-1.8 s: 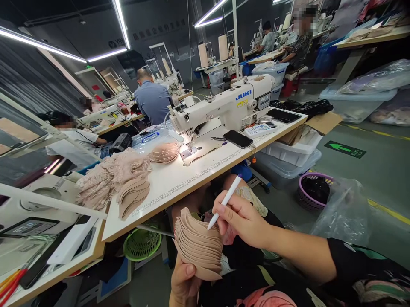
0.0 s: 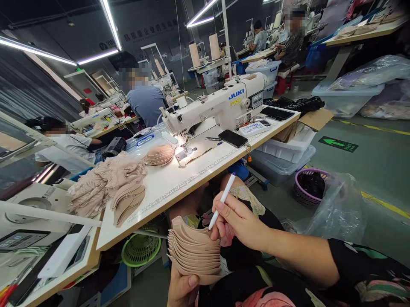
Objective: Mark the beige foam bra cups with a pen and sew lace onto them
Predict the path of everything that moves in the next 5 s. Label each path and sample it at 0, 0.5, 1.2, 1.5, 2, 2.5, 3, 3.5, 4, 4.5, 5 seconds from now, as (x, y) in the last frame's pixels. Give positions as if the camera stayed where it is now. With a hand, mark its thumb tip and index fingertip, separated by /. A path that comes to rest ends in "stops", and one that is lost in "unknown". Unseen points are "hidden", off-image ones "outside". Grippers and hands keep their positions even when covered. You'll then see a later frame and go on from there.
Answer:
white marking pen with purple end: (222, 202) (220, 203) (236, 220) (239, 218) (252, 224) (252, 238) (228, 207) (228, 206) (226, 207) (223, 207) (222, 211)
left hand: (193, 275)/(188, 233) (194, 275)/(190, 232) (195, 276)/(189, 234) (196, 276)/(189, 231) (189, 275)/(191, 233) (185, 276)/(186, 234) (188, 277)/(185, 233) (196, 270)/(190, 230) (193, 269)/(189, 233) (194, 267)/(192, 231) (198, 265)/(196, 227)
right hand: (216, 201)/(215, 212) (214, 202)/(215, 215) (226, 230)/(219, 237) (229, 227)/(221, 234) (234, 231)/(223, 225) (235, 241)/(221, 232) (221, 210)/(217, 220) (222, 208)/(219, 218) (220, 208)/(219, 220) (216, 209)/(217, 220) (214, 215)/(215, 227)

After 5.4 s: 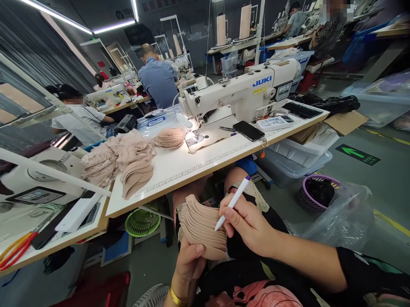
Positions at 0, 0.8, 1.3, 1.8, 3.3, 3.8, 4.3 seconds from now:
white marking pen with purple end: (233, 203) (230, 207) (231, 209) (228, 213) (212, 138) (212, 140) (212, 143)
stack of beige foam bra cups: (203, 228) (204, 227) (204, 227) (204, 225) (139, 128) stops
stack of beige foam bra cups: (137, 178) (137, 178) (137, 178) (137, 178) (137, 178) (137, 178) (144, 186)
left hand: (202, 243)/(201, 209) (202, 244)/(205, 216) (203, 242)/(205, 212) (202, 240)/(204, 208) (136, 113)/(134, 114) (131, 116)/(128, 115) (138, 195)/(134, 176)
right hand: (225, 207)/(224, 218) (221, 213)/(220, 224) (221, 216)/(219, 226) (219, 222)/(219, 232) (207, 137)/(207, 147) unknown

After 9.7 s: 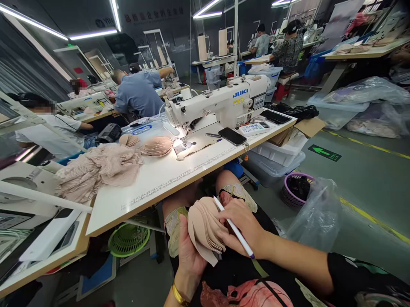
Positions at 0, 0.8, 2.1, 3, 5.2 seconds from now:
white marking pen with purple end: (233, 227) (228, 202) (218, 223) (225, 204) (240, 200)
stack of beige foam bra cups: (207, 228) (223, 236) (218, 243) (217, 239) hidden
left hand: (184, 213)/(204, 203) (197, 211)/(217, 205) (201, 214)/(207, 210) (190, 218)/(208, 211) unknown
right hand: (221, 228)/(218, 221) (227, 196)/(217, 193) (206, 232)/(199, 219) (221, 197)/(213, 196) (230, 198)/(231, 205)

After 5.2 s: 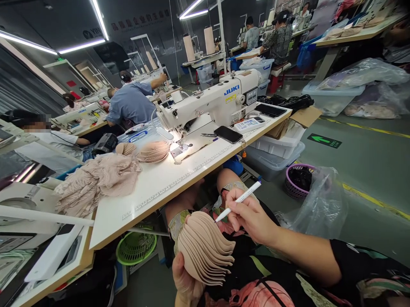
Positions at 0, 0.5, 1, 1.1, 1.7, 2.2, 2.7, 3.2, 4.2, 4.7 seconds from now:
white marking pen with purple end: (238, 201) (234, 207) (237, 207) (234, 209) (232, 213) (228, 217) (230, 216) (229, 223) (226, 229) (229, 229)
right hand: (227, 200)/(230, 207) (225, 206)/(228, 213) (225, 208)/(228, 216) (224, 210)/(226, 218) (220, 215)/(224, 222) (217, 220)/(220, 226) (218, 220)/(220, 227) (216, 228)/(218, 234) (214, 235)/(216, 243) (214, 236)/(216, 244)

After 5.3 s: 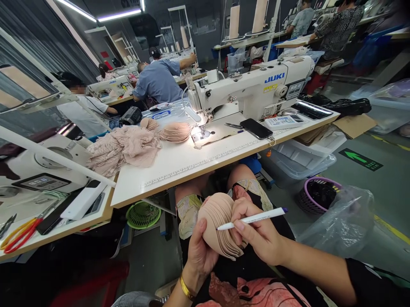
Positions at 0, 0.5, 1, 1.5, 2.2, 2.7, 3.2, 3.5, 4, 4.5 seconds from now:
white marking pen with purple end: (252, 219) (244, 204) (246, 187) (238, 213) (261, 200) (254, 190) (255, 191) (257, 191) (256, 193) (254, 197)
stack of beige foam bra cups: (220, 225) (217, 224) (222, 198) (206, 206) (208, 217) (204, 221) (207, 222) (207, 221) (207, 218) (210, 217)
left hand: (205, 216)/(210, 197) (218, 222)/(196, 185) (212, 215)/(191, 184) (193, 210)/(192, 194) (191, 225)/(194, 204) (185, 228)/(198, 209) (188, 229)/(200, 207) (188, 226)/(194, 209) (189, 222)/(195, 200) (193, 221)/(199, 200)
right hand: (236, 222)/(235, 230) (232, 209)/(228, 196) (226, 206)/(230, 181) (218, 230)/(221, 194) (254, 195)/(238, 185) (249, 181)/(246, 193) (250, 183)/(248, 196) (250, 182)/(248, 195) (251, 186)/(247, 198) (249, 190)/(246, 202)

